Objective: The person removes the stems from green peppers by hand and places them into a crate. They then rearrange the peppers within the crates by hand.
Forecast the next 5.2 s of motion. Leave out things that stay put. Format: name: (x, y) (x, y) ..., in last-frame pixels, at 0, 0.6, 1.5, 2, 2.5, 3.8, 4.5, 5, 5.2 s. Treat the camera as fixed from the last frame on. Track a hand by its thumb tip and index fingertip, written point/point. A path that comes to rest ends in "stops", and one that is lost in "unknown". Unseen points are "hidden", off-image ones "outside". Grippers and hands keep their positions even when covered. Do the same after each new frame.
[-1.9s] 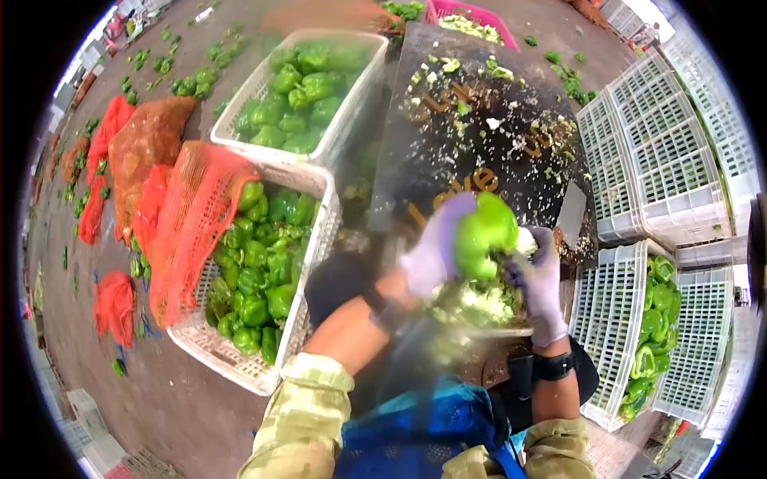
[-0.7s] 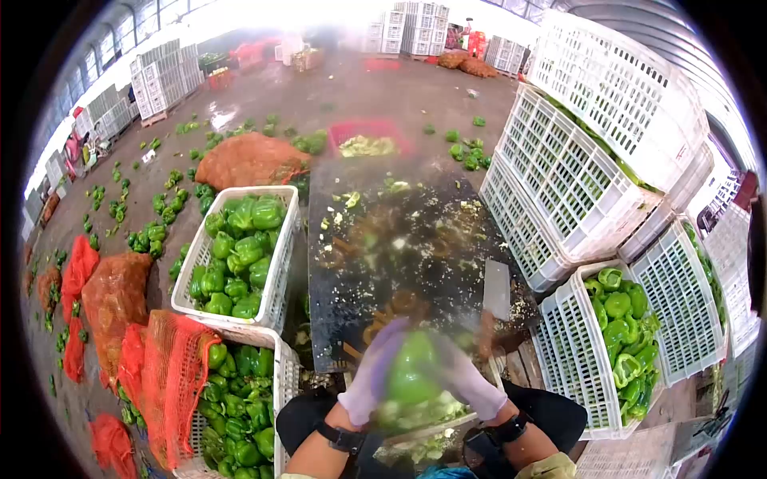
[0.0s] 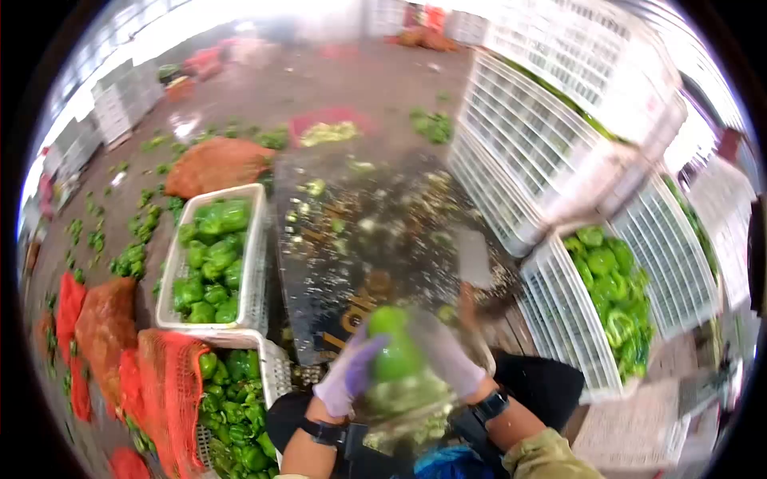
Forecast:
green bell pepper: (393, 344) (548, 317) (632, 349) (627, 347) (651, 325) (646, 335) stops
left hand: (384, 336)/(385, 312) (392, 350)/(410, 325) (479, 272)/(475, 265) (579, 308)/(573, 289) (595, 314)/(585, 274) (607, 279)/(595, 249) (584, 272)/(584, 251) (567, 269)/(562, 266) (584, 253)/(584, 238)
right hand: (401, 331)/(400, 312) (533, 354)/(570, 294) (616, 349)/(641, 336) (619, 346)/(641, 334) (654, 332)/(662, 317) (650, 272)/(647, 252) (594, 251)/(591, 240) (593, 245)/(586, 238) (634, 239)/(630, 227)

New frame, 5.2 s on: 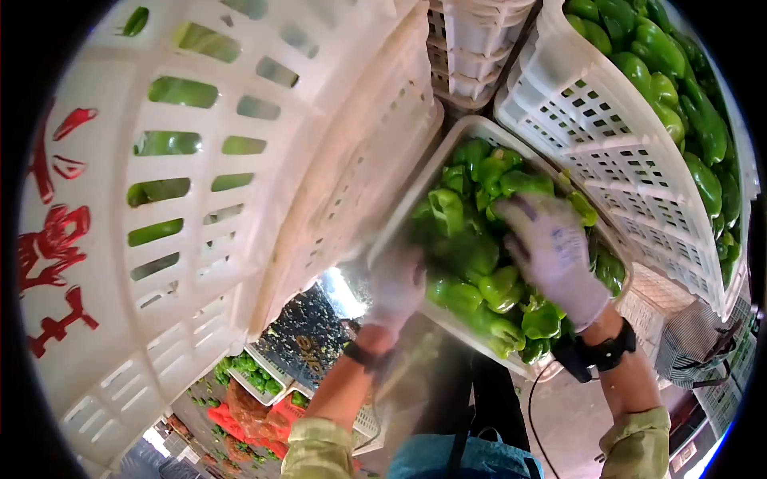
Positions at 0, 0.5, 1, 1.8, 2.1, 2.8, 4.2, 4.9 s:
split green bell pepper: hidden hidden hidden (467, 321) (446, 363) (424, 373) (426, 387) (373, 397)
large green bell pepper: (527, 186) (524, 190) (520, 195) (496, 211) stops
left hand: (425, 268)/(420, 237) (500, 195)/(477, 153) (497, 208)/(490, 176) (474, 327)/(450, 310) (438, 366)/(440, 352) (406, 371)/(408, 360) (425, 386)/(409, 369) (376, 392)/(371, 376)
right hand: (511, 240)/(501, 203) (514, 260)/(507, 239) (526, 229)/(533, 215) (475, 336)/(477, 294) (453, 367)/(444, 333) (422, 388)/(421, 361) (426, 388)/(430, 380) (394, 391)/(389, 381)

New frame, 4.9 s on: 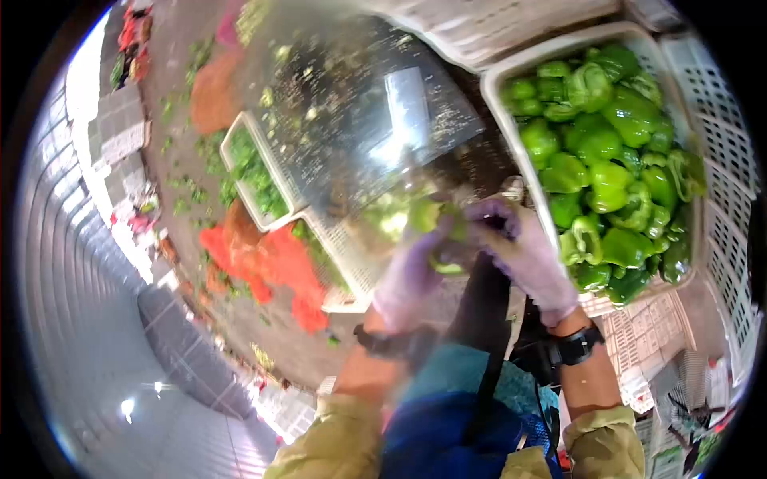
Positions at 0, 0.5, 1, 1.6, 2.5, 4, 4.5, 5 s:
split green bell pepper: (436, 228) (561, 119) hidden hidden hidden hidden hidden hidden
large green bell pepper: (632, 116) (632, 116) (632, 110) (616, 68) stops
left hand: (447, 220)/(444, 200) (556, 135)/(545, 82) (589, 113)/(618, 84) (568, 130)/(586, 93) (604, 155)/(604, 111) (562, 124)/(562, 89) (579, 160)/(565, 132) (529, 128)/(541, 77)
right hand: (476, 228)/(469, 214) (597, 238)/(602, 214) (634, 117)/(658, 99) (629, 93)/(639, 54) (608, 207)/(609, 167) (609, 133)/(605, 93) (618, 272)/(638, 237) (592, 194)/(602, 150)

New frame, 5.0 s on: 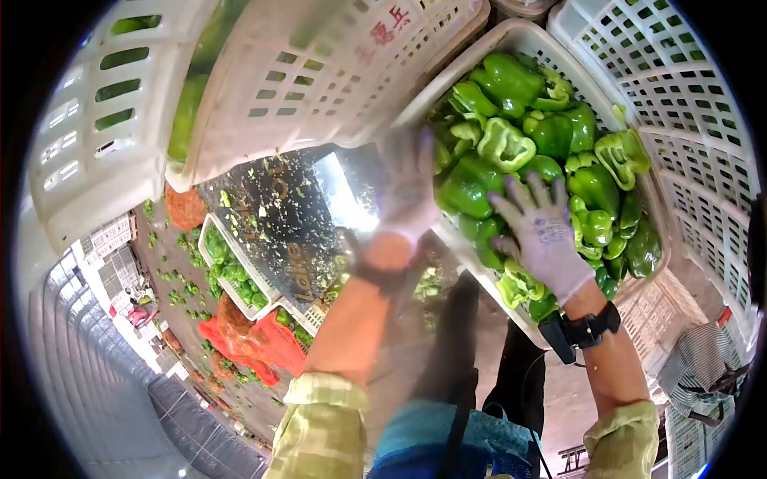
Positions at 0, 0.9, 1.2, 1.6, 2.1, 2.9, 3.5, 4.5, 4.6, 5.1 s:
cut-open green pepper: (622, 156) (617, 152) (588, 121) (525, 64) stops
green bell pepper: (593, 188) (593, 188) (593, 188) (593, 188) (593, 188) (580, 199) (596, 191) hidden hidden hidden
left hand: (432, 186)/(425, 132) (493, 167)/(483, 115) (521, 162)/(516, 114) (522, 166)/(515, 120) (519, 163)/(518, 123) (498, 161)/(484, 134) (479, 137)/(465, 95) (536, 205)/(533, 161) (498, 203)/(487, 150) (535, 196)/(535, 152)
right hand: (503, 234)/(497, 186) (618, 163)/(648, 148) (605, 129)/(622, 100) (554, 98)/(551, 71) (582, 130)/(576, 91) (581, 222)/(586, 171) (486, 127)/(477, 98) (635, 226)/(654, 191) (609, 229)/(629, 184) (554, 206)/(552, 164)

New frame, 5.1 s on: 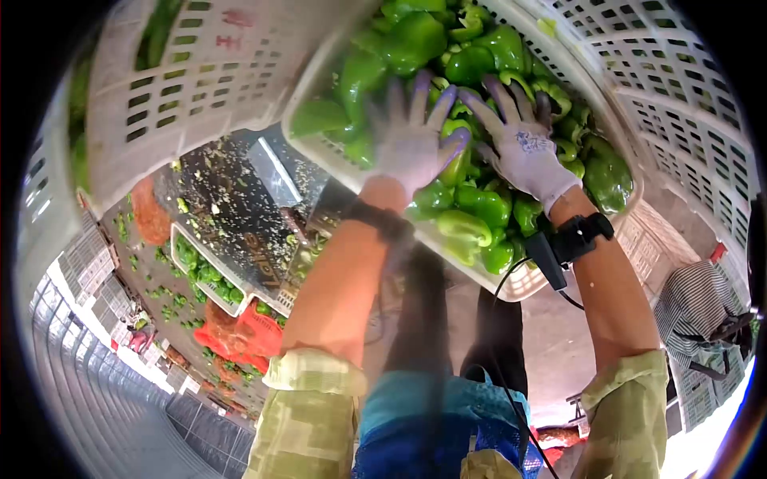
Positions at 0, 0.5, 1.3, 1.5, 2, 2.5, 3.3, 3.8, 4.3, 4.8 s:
left hand: (460, 136)/(451, 87) (388, 233)/(372, 204) (449, 187)/(467, 141) (449, 192)/(466, 143) (521, 264)/(501, 200) (523, 259)/(498, 196) (521, 263)/(499, 215) (519, 261)/(502, 215) (506, 302)/(500, 266) (508, 273)/(481, 233)
right hand: (485, 142)/(470, 95) (493, 234)/(494, 204) (537, 239)/(569, 201) (544, 237)/(572, 201) (530, 194)/(542, 141) (535, 142)/(544, 91) (532, 126)/(511, 87) (551, 220)/(553, 191) (594, 234)/(601, 193) (596, 198)/(586, 163)

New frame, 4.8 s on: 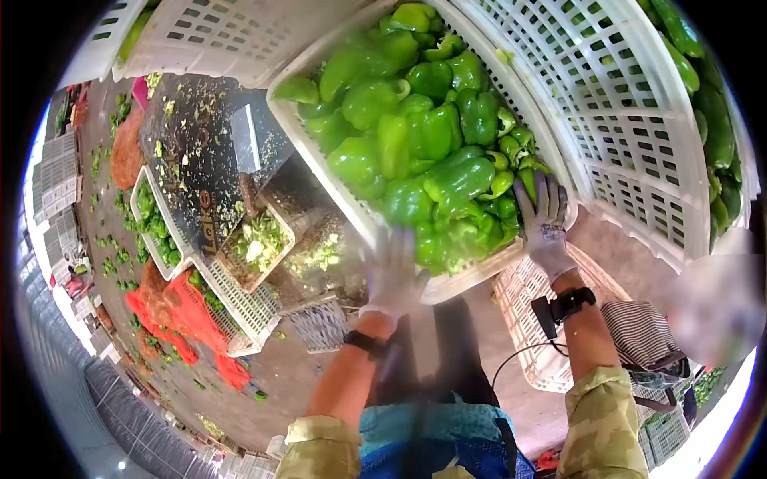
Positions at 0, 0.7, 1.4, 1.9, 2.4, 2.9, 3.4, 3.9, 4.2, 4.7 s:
left hand: (426, 272)/(406, 225) (430, 279)/(409, 230) (310, 112)/(295, 78) (357, 120)/(318, 76) (409, 206)/(401, 149) (392, 203)/(378, 152) (259, 354)/(251, 350) (258, 413)/(260, 412) (238, 361)/(237, 360) (240, 302)/(239, 297)
right hand: (527, 216)/(520, 178) (442, 208)/(439, 157) (363, 217)/(356, 177) (361, 205)/(362, 168) (451, 161)/(475, 119) (465, 166)/(471, 128) (489, 159)/(496, 125) (224, 214)/(215, 192) (244, 211)/(250, 184) (266, 180)/(267, 154)

